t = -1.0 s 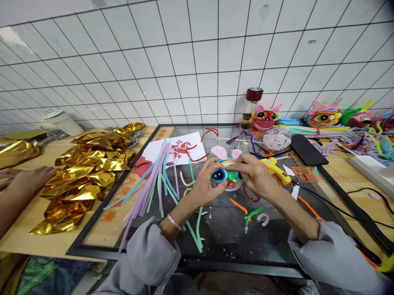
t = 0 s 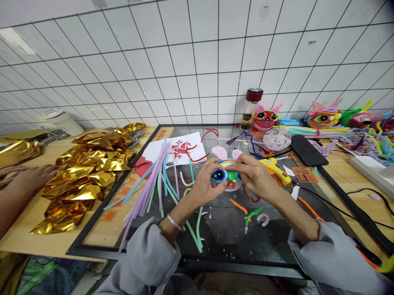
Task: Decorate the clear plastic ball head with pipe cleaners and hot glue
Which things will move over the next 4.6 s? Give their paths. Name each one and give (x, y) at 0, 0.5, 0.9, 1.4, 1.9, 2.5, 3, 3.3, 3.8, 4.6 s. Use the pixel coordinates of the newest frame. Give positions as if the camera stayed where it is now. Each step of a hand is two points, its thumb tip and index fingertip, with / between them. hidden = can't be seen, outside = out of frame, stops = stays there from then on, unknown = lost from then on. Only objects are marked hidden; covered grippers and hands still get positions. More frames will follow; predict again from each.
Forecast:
right hand: (240, 169)/(224, 170) (240, 169)/(224, 169) (240, 170)/(223, 169) (240, 170)/(223, 170) (241, 171)/(226, 169) (244, 164)/(243, 166) (239, 167)/(240, 171) (241, 166)/(238, 167) (241, 168)/(226, 168) (240, 170)/(227, 169)

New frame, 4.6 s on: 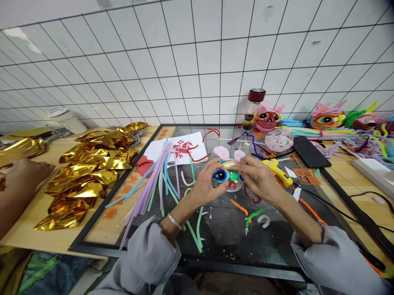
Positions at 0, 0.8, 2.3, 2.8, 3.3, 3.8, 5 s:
right hand: (242, 171)/(228, 169) (240, 171)/(226, 170) (249, 170)/(237, 170) (246, 173)/(231, 169) (244, 173)/(227, 169) (246, 172)/(229, 165) (249, 173)/(231, 168)

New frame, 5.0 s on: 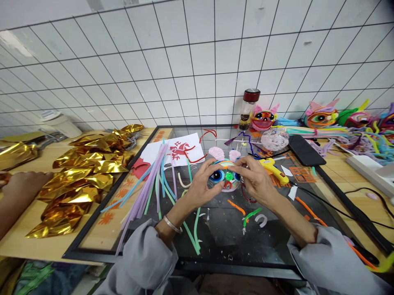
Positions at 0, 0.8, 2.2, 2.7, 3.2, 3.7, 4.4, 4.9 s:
red-handled scissors: (249, 195) hidden (243, 184) (243, 179) stops
left hand: (221, 182)/(224, 169) (220, 183)/(222, 166) (217, 179)/(213, 163) (220, 180)/(214, 163) (223, 181)/(216, 161) (224, 181)/(216, 160) (223, 182)/(216, 159) (216, 174)/(212, 161)
right hand: (245, 173)/(227, 169) (238, 174)/(222, 169) (249, 181)/(242, 180) (241, 177)/(235, 164) (241, 175)/(236, 164) (240, 174)/(236, 165) (247, 172)/(248, 170) (235, 210)/(242, 208)

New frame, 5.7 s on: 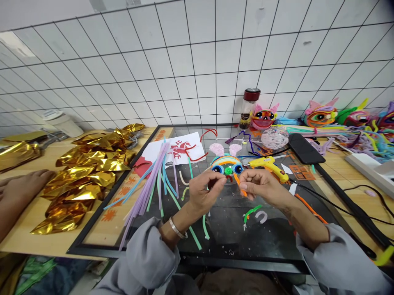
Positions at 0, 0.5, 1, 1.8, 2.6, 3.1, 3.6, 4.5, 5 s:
short orange pipe cleaner: (240, 185) (237, 187) (231, 186) (224, 184) (231, 190) (235, 179) (234, 176) stops
left hand: (224, 178)/(224, 182) (234, 182)/(232, 189) (231, 179)/(226, 184) (230, 185)/(231, 191) (237, 193)/(227, 162) (229, 181)/(230, 183) (225, 177)/(228, 175) (224, 175)/(226, 178) (222, 174)/(221, 180)
right hand: (238, 186)/(244, 190) (236, 191)/(237, 191) (241, 188)/(240, 178) (234, 183)/(237, 183) (234, 189)/(232, 188) (241, 178)/(242, 183) (243, 176)/(243, 181) stops

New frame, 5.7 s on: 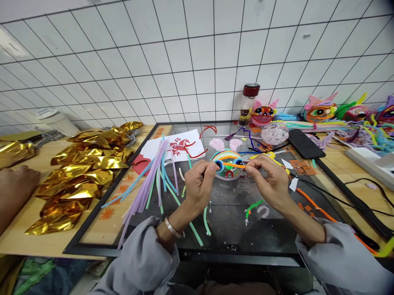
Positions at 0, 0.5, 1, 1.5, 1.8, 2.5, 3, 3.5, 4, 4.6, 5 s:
short orange pipe cleaner: (234, 166) (233, 171) (233, 166) (229, 158) stops
left hand: (216, 166)/(218, 175) (224, 172)/(226, 172) (222, 168)/(224, 168) (218, 163)/(222, 160) (219, 163)/(222, 163) (218, 161)/(219, 160) (211, 159)/(212, 158) (211, 161)/(217, 156) (214, 164)/(221, 158) stops
right hand: (248, 167)/(248, 173) (243, 172)/(240, 176) (243, 167)/(241, 171) (240, 158)/(239, 163) (240, 157)/(239, 163) (240, 159)/(239, 164) (244, 156)/(244, 160) (240, 155)/(239, 158) stops

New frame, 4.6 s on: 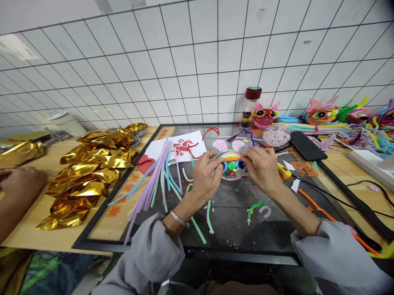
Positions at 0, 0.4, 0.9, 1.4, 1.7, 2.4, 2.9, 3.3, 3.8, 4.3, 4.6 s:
decorated ball head with blue eyes and pink ears: (231, 166) (231, 166) (231, 166) (231, 166) (231, 166) (231, 166) (231, 166) (227, 162) (224, 160) (219, 155) (218, 154)
short orange pipe cleaner: (232, 158) (232, 158) (232, 158) (236, 171) (236, 174) (216, 164) (216, 163) (214, 158) (214, 159) hidden hidden
yellow hot glue gun: (284, 171) (284, 171) (284, 171) (284, 171) (284, 171) (284, 171) (284, 171) (274, 160) stops
red-handled scissors: hidden hidden hidden hidden hidden (248, 170) (248, 170) (248, 170) (248, 170) (239, 170) (240, 170)
left hand: (219, 165)/(226, 160) (219, 165)/(225, 160) (219, 165)/(224, 157) (231, 176)/(234, 175) (231, 178)/(235, 177) (214, 167)/(217, 168) (215, 165)/(217, 166) (213, 163)/(215, 164) (212, 163)/(214, 163) (222, 169)/(224, 169) (222, 169)/(224, 169)
right hand: (243, 157)/(242, 160) (242, 158)/(240, 158) (242, 158)/(241, 160) (238, 176)/(237, 178) (240, 177)/(239, 179) (257, 165)/(254, 167) (250, 174)/(250, 175) (274, 165)/(279, 163) (277, 160)/(279, 160) (239, 172)/(236, 168) (245, 173)/(239, 169)

